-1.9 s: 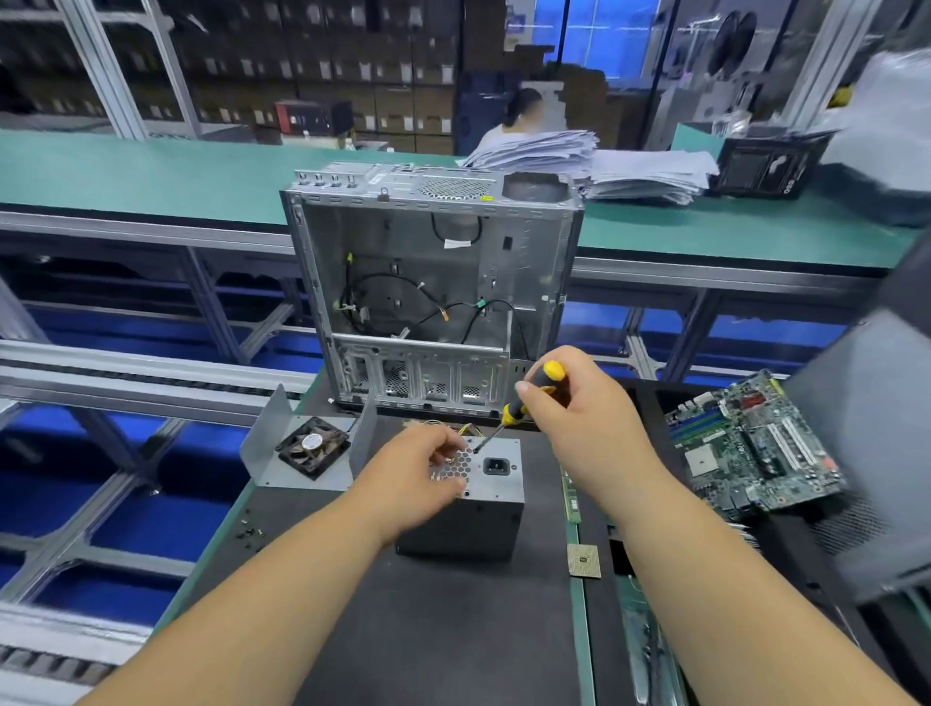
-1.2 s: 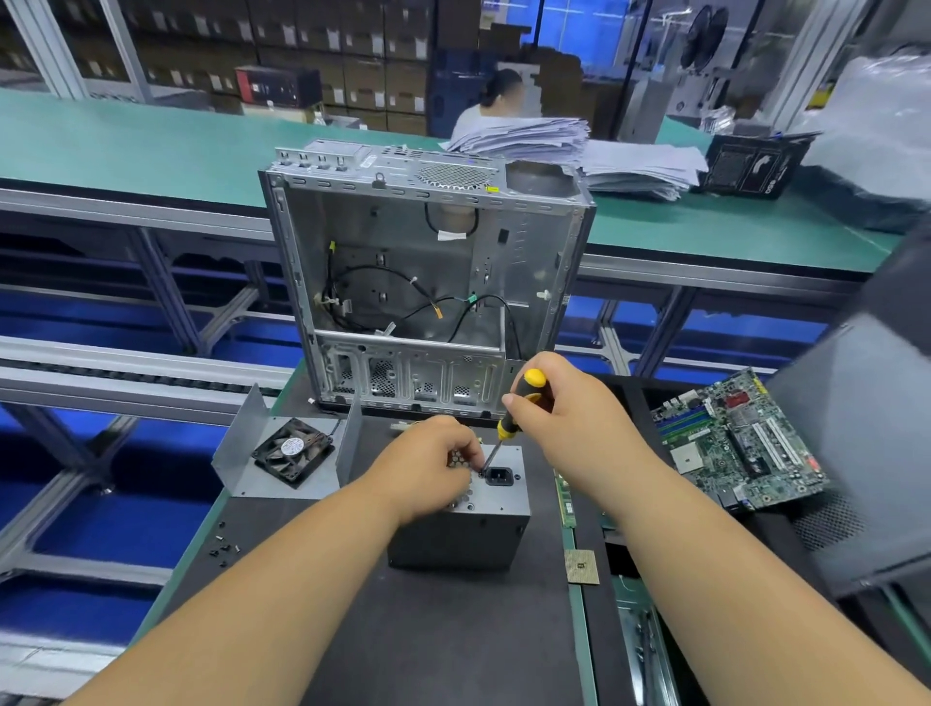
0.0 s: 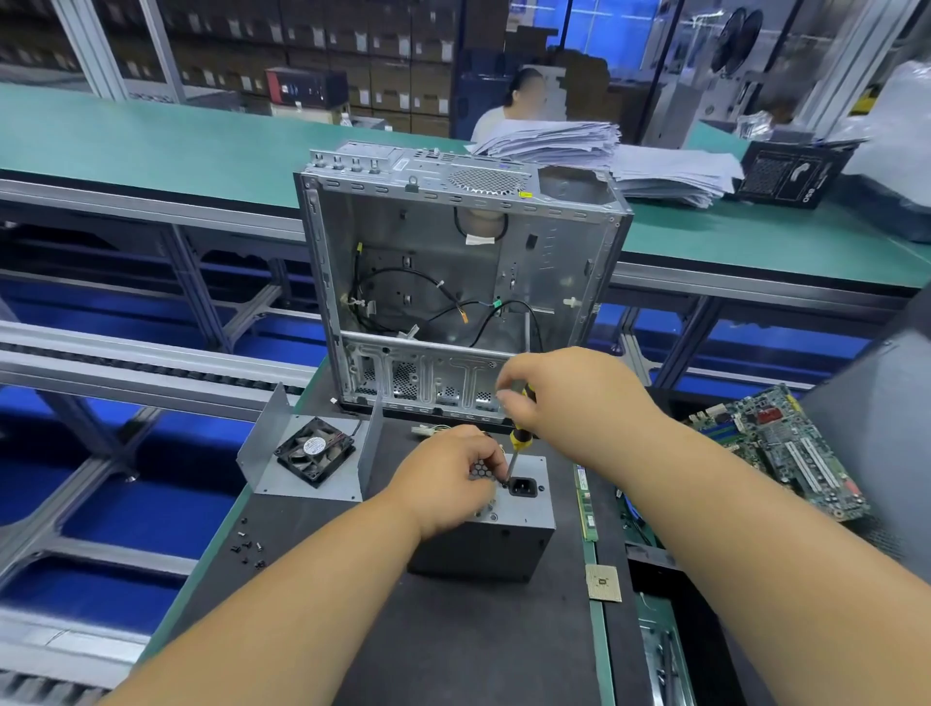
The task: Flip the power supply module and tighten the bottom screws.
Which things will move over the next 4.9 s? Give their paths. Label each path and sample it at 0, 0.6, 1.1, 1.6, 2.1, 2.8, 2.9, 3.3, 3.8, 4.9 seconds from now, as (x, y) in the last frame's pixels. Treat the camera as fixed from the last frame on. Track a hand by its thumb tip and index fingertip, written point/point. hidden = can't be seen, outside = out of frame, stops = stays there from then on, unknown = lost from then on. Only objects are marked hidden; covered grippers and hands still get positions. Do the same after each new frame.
left hand: (484, 485)/(505, 480) (484, 482)/(503, 479) (483, 483)/(502, 479) (503, 487)/(502, 480) stops
right hand: (496, 383)/(499, 382) (511, 384)/(509, 385) (505, 389)/(497, 360) (497, 382)/(504, 359) (499, 378)/(519, 389) (497, 383)/(518, 388) (507, 391)/(504, 369) (507, 388)/(510, 387) (510, 387)/(500, 364) (507, 382)/(517, 383)

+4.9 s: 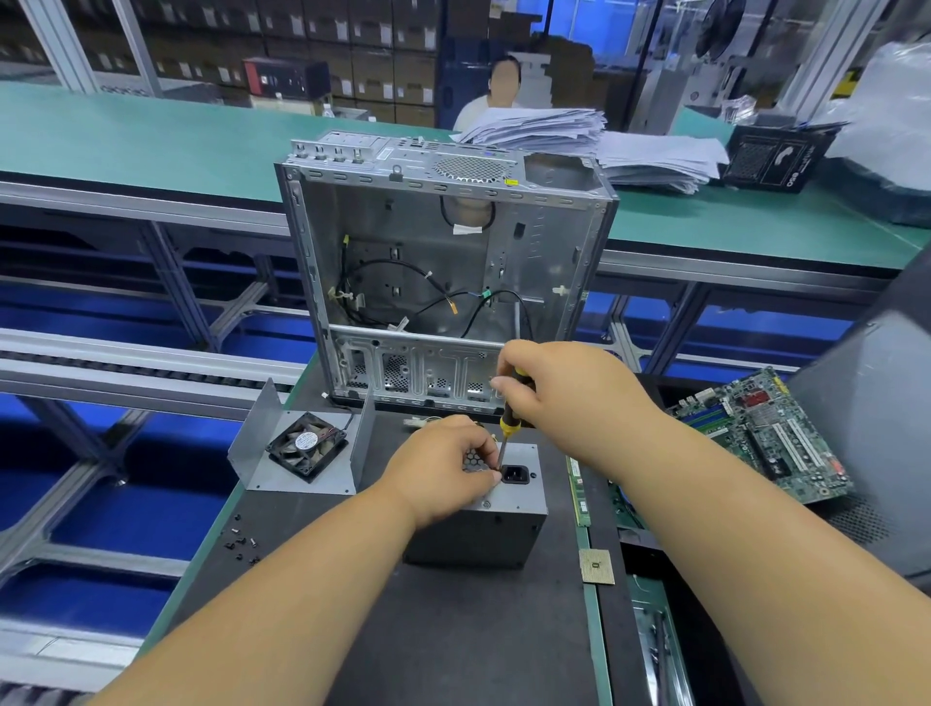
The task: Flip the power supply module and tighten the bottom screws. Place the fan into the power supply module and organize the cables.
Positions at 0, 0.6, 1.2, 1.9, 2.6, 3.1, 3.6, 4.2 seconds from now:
yellow and black screwdriver: (511, 416) (512, 417) (512, 420) (502, 413) (575, 409) (603, 557) (594, 557) (594, 555)
left hand: (496, 475)/(494, 468) (497, 476)/(495, 469) (483, 477)/(496, 470) (478, 476)/(497, 470) (480, 465)/(494, 432) (482, 460)/(494, 444) (474, 458)/(481, 444) (440, 490)/(434, 469)
right hand: (496, 373)/(506, 374) (498, 375)/(498, 367) (516, 378)/(498, 365) (487, 371)/(518, 374) (613, 373)/(613, 398) (603, 584)/(616, 571) (593, 540)/(605, 544) (514, 474)/(523, 475)

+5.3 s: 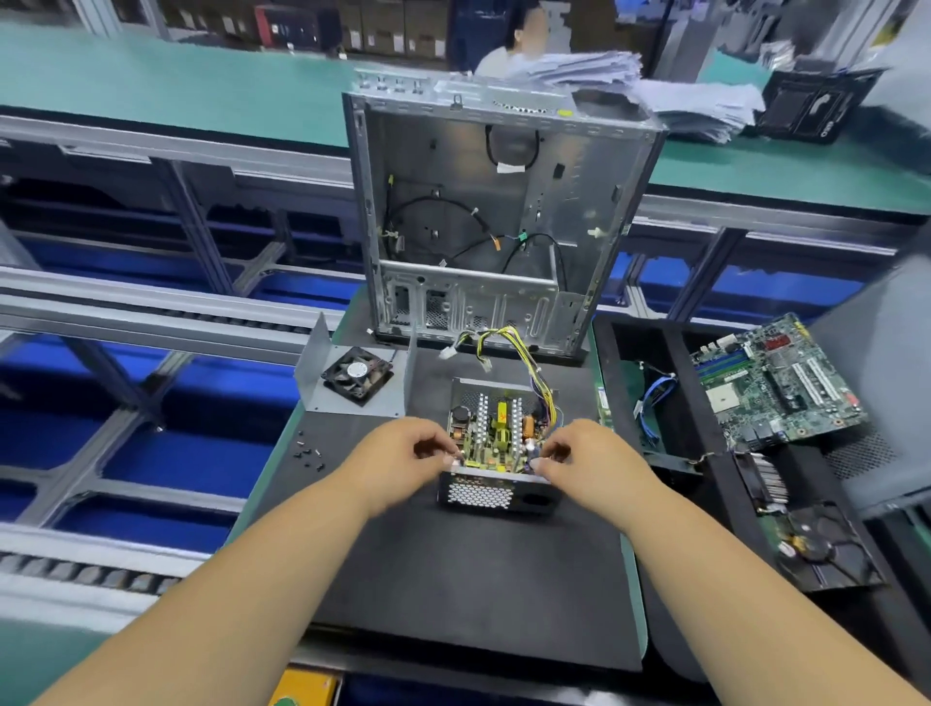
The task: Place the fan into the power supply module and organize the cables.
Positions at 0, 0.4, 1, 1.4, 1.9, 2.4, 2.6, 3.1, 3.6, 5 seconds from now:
small black cooling fan: (356, 374) (356, 374) (376, 363) (373, 366) (363, 307) (500, 295) (527, 329) (527, 390) (501, 450) (492, 466)
left hand: (449, 459)/(455, 457) (395, 386)/(407, 380) (387, 387)/(367, 352) (375, 380)/(352, 338) (371, 334)/(347, 269) (489, 341)/(504, 233) (507, 370)/(542, 273) (526, 407)/(522, 314) (471, 420)/(471, 430) (467, 458)/(457, 454)
right hand: (532, 461)/(541, 463) (537, 384)/(521, 383) (523, 351)/(516, 355) (533, 346)/(525, 349) (532, 344)/(521, 349) (552, 300)/(565, 282) (582, 289)/(569, 291) (553, 369)/(555, 361) (530, 432)/(529, 421) (521, 466)/(531, 471)

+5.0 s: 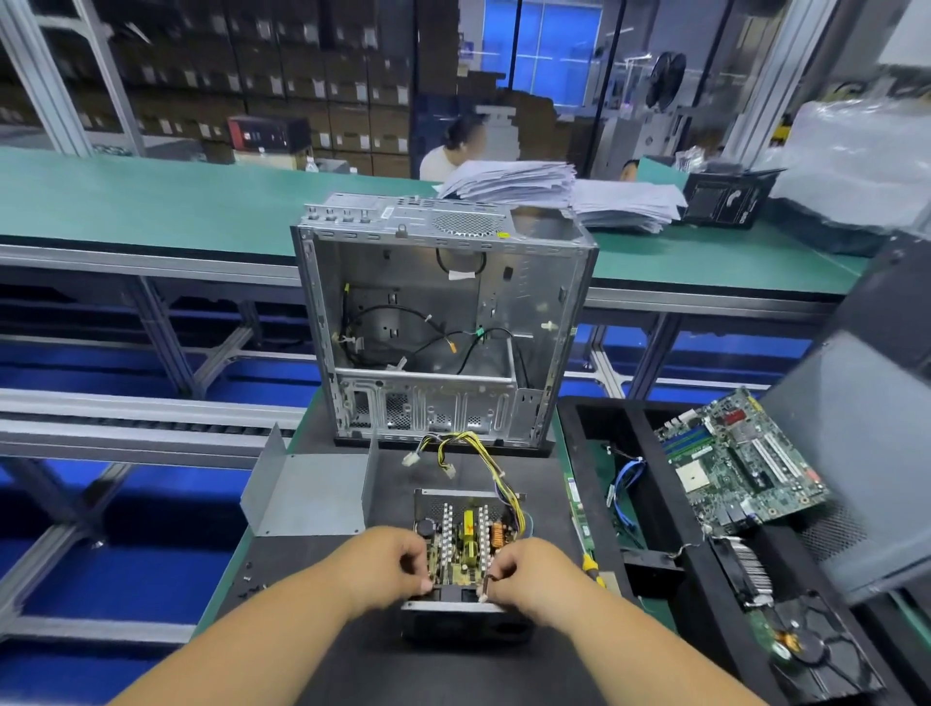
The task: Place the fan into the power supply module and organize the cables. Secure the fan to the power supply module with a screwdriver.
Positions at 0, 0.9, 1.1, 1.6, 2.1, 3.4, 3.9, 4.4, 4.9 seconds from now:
yellow and black screwdriver: (591, 565) (593, 572) (598, 571) (609, 551) (524, 498) (373, 523) (375, 509) (376, 494) (358, 482)
grey metal power supply module: (464, 560) (480, 568) (481, 567) (488, 565) (484, 567) (427, 576) stops
left hand: (430, 586)/(418, 584) (479, 592)/(488, 583) (495, 600)/(506, 584) (534, 593)/(533, 585) (474, 554)/(477, 562) (245, 575)/(259, 568) (281, 571)/(271, 578) (311, 507)/(319, 504) (313, 503)/(323, 501)
right hand: (489, 590)/(499, 596) (580, 583)/(606, 570) (595, 578)/(607, 574) (605, 557)/(611, 552) (530, 505)/(523, 507) (390, 528)/(378, 528) (386, 514)/(379, 508) (390, 493)/(398, 487) (383, 468)/(381, 472)

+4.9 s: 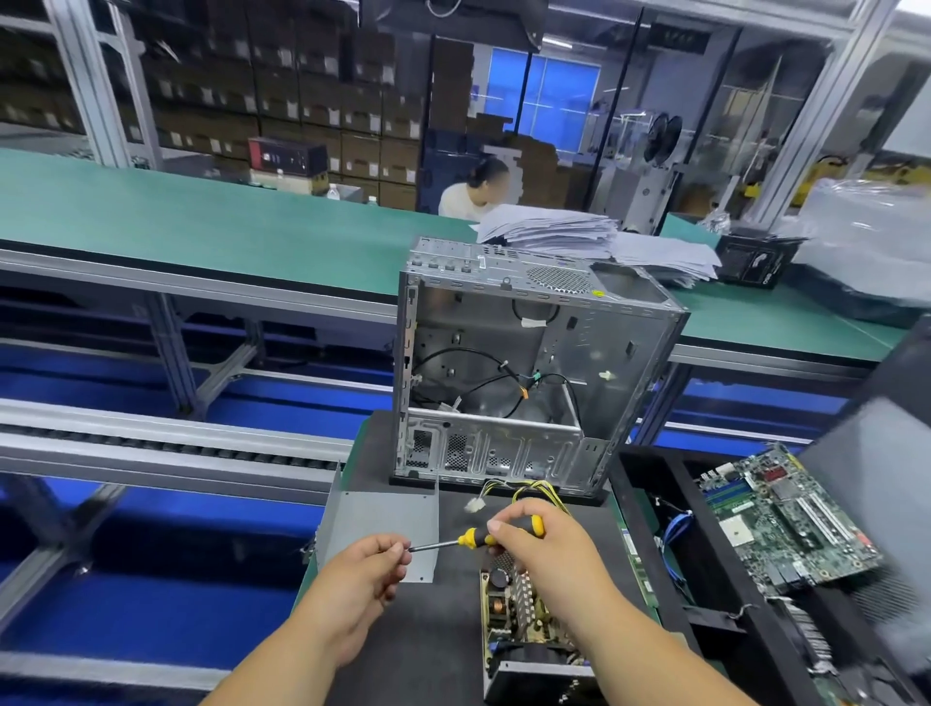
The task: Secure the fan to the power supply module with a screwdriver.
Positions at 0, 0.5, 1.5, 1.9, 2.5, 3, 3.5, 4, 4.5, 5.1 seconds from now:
yellow and black screwdriver: (477, 537) (473, 537) (509, 581) (571, 563) (662, 583) (725, 587) (708, 567) (700, 556) (702, 563) (712, 568)
grey metal power supply module: (534, 638) (534, 638) (534, 638) (562, 631) (575, 633) (623, 667) (587, 603) (588, 612) (587, 614) (593, 626)
small black cooling fan: (527, 654) (527, 654) (527, 654) (527, 654) (532, 648) (564, 671) (537, 608) (545, 616) (542, 614) (544, 624)
small black screw: (409, 549) (405, 554) (449, 554) (509, 516) (609, 525) (659, 525) (634, 525) (630, 517) (632, 521) (640, 526)
left hand: (400, 552)/(412, 550) (399, 559)/(410, 555) (442, 555)/(455, 554) (497, 586)/(502, 574) (559, 679)/(558, 635) (594, 640)/(599, 625) (574, 555)/(579, 551) (585, 581)/(589, 560) (582, 583)/(582, 565) (586, 603)/(590, 585)
right hand: (493, 522)/(492, 526) (489, 524)/(493, 527) (520, 577)/(506, 584) (583, 569)/(572, 573) (675, 588)/(665, 594) (735, 589)/(725, 595) (715, 567)/(718, 570) (712, 558)/(706, 557) (712, 563)/(717, 567) (723, 566)/(727, 574)

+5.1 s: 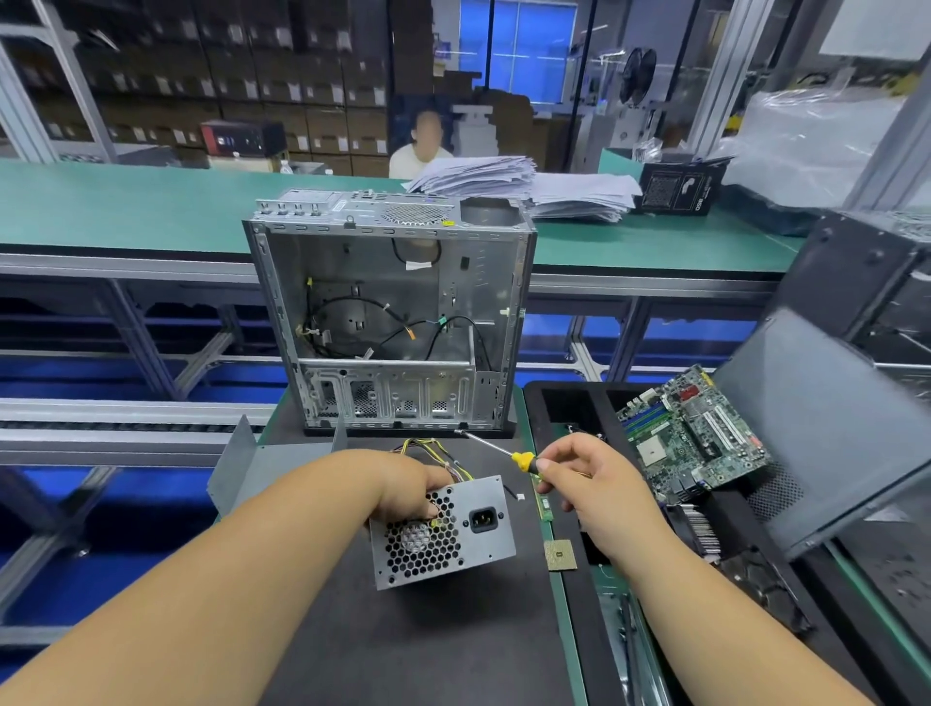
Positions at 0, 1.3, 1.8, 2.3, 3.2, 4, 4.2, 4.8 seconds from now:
yellow and black screwdriver: (528, 463) (493, 465) (496, 461) (514, 452) (487, 480) (458, 459) (464, 438) (448, 447)
small black screw: (464, 432) (445, 427) (448, 423) (449, 446) (441, 483) hidden hidden hidden
left hand: (434, 510)/(450, 497) (436, 508)/(462, 491) (437, 505)/(459, 491) (434, 505)/(460, 489) (436, 507)/(462, 491) (435, 500)/(454, 482) (436, 501)/(445, 493) (434, 498)/(429, 492)
right hand: (540, 461)/(539, 466) (502, 468)/(499, 471) (505, 463)/(504, 466) (519, 454)/(525, 444) (486, 479)/(489, 467) (463, 448)/(464, 424) (454, 433)/(472, 419) (441, 411)/(466, 411)

